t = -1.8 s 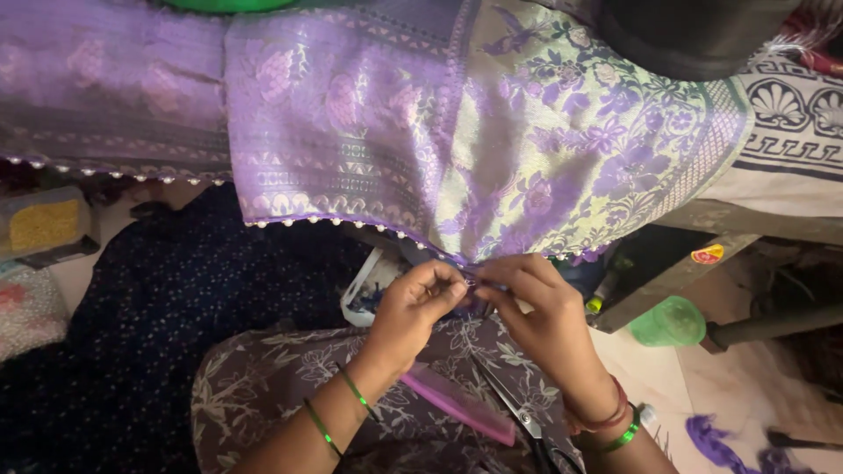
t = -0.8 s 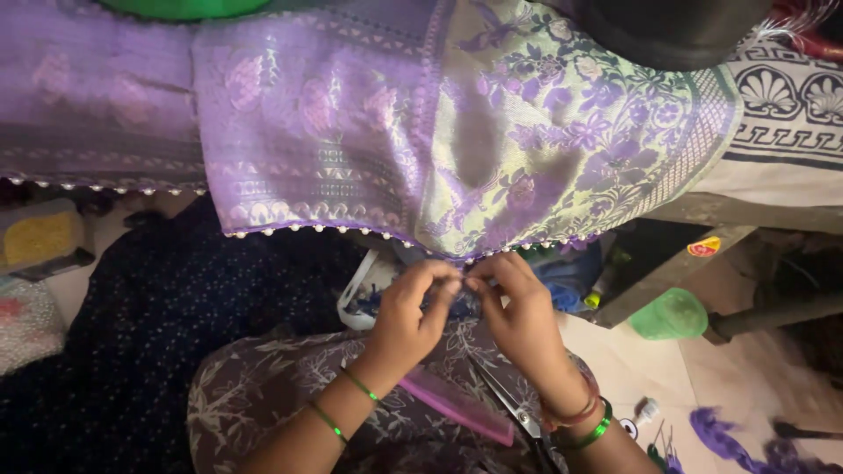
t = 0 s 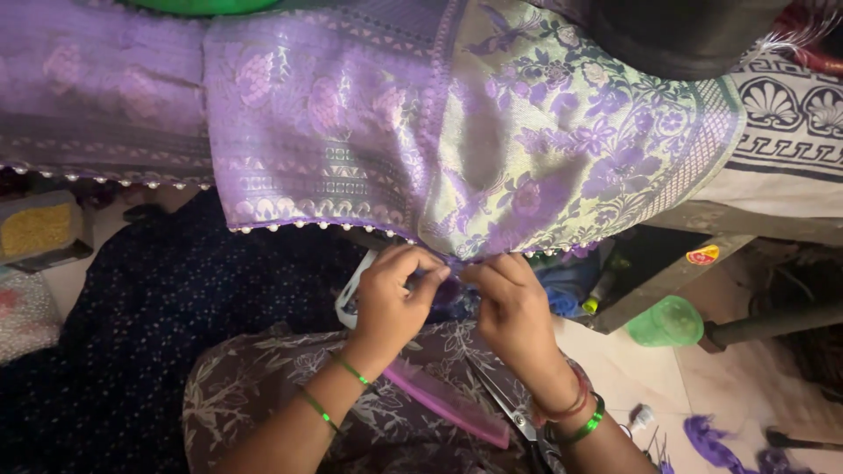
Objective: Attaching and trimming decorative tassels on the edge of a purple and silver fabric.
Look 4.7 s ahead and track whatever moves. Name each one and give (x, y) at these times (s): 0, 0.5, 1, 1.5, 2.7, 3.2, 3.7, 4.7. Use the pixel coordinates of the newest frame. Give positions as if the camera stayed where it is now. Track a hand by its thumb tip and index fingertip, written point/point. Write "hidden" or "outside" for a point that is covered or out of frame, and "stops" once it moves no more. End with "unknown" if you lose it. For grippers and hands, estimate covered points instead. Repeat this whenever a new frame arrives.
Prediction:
purple thread bundle: (453, 271) (463, 275) (453, 269) (447, 275) (452, 269) (457, 269) (450, 271) (471, 281)
left hand: (445, 268)/(436, 269) (451, 279)/(450, 280) (457, 285)/(450, 279) (444, 281)/(441, 278) (455, 284)/(447, 277) (452, 279)/(449, 274) (449, 278)/(445, 275) (466, 294)/(461, 285)
right hand: (488, 290)/(465, 274) (488, 291)/(477, 275) (474, 280)/(467, 261) (462, 287)/(454, 268) (476, 279)/(463, 261) (466, 278)/(475, 253) (466, 286)/(458, 261) (511, 288)/(521, 277)

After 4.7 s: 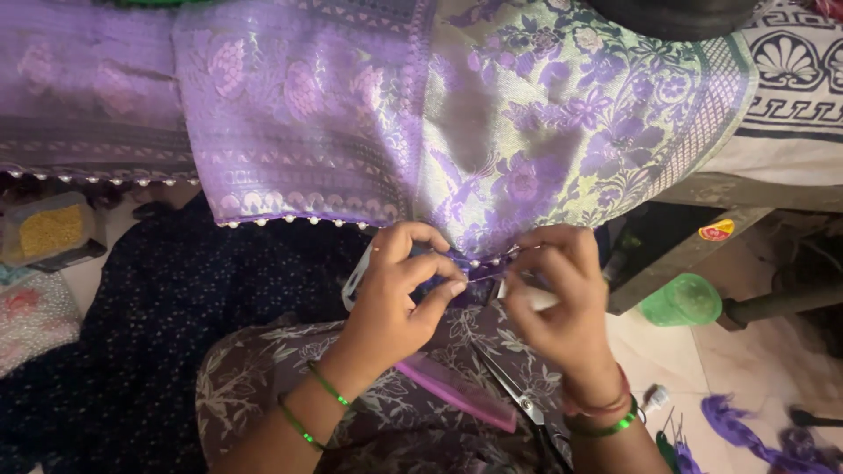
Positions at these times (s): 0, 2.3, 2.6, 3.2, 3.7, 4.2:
black-handled metal scissors: (526, 406) hidden (557, 345) (524, 333) (593, 327) (530, 270)
purple thread bundle: (464, 274) (450, 229) (449, 228) (438, 240) (469, 236) (451, 256)
left hand: (460, 288)/(454, 279) (443, 234)/(435, 234) (430, 222)/(427, 229) (421, 245)/(413, 252) (460, 239)/(464, 238) (449, 257)/(460, 260)

